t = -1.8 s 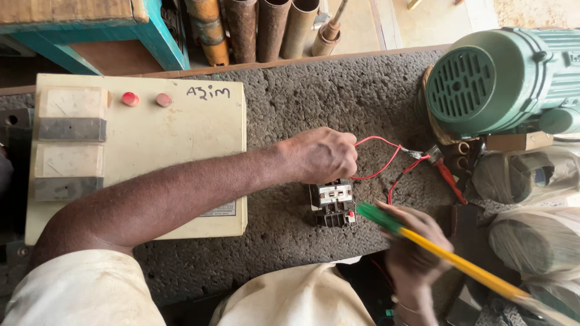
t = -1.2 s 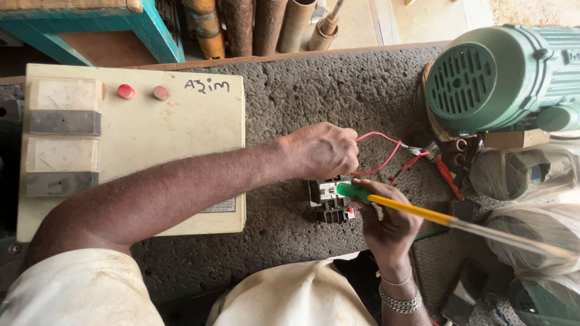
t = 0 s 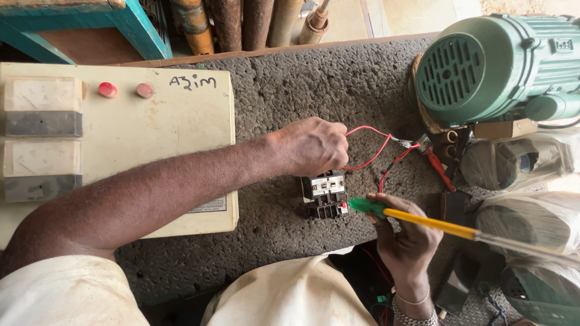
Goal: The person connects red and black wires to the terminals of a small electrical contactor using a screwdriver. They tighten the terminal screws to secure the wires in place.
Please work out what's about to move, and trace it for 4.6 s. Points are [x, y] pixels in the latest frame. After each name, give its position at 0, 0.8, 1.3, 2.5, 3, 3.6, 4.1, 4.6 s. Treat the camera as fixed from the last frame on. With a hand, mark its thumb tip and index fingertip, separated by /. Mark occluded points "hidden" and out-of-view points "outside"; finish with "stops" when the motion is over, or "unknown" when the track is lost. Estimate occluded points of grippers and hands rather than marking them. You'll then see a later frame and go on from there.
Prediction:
long screwdriver with green handle and yellow sleeve: [450, 228] [420, 226] [430, 211] [427, 211] [433, 218] [426, 220] [410, 206] [397, 202]
right hand: [373, 207]/[379, 193] [360, 208]/[367, 196] [355, 191]/[363, 180] [352, 189]/[358, 175] [356, 188]/[362, 175] [349, 189]/[353, 177] [345, 190]/[349, 176] [353, 188]/[356, 175]

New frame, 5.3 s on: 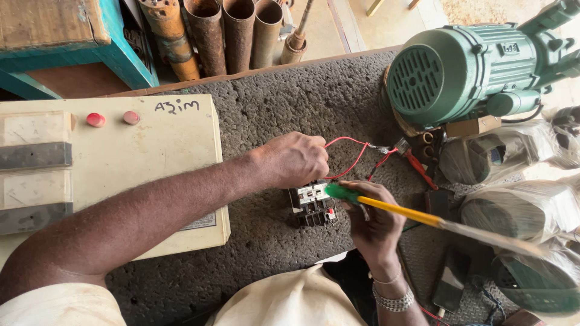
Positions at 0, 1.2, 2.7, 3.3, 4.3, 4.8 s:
long screwdriver with green handle and yellow sleeve: [421, 217] [381, 212] [432, 219] [433, 219] [368, 206] [417, 211]
right hand: [344, 198]/[350, 185] [330, 201]/[330, 186] [352, 207]/[361, 194] [350, 203]/[360, 191] [324, 200]/[325, 185] [343, 200]/[349, 186]

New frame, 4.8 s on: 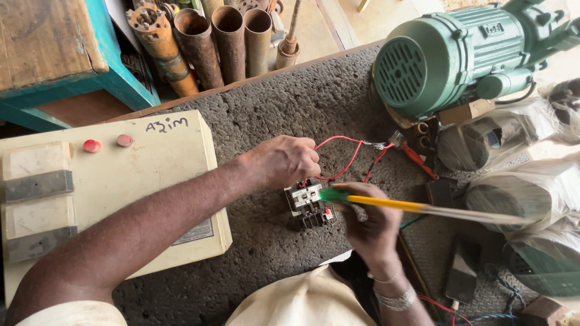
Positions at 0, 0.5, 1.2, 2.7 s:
long screwdriver with green handle and yellow sleeve: [408, 206] [424, 180] [405, 182] [405, 182]
red test wire leads: [361, 144] [359, 143] [358, 143] [373, 178]
right hand: [337, 201]/[341, 187] [412, 216]/[421, 206] [324, 187]/[323, 173] [356, 239]/[356, 232]

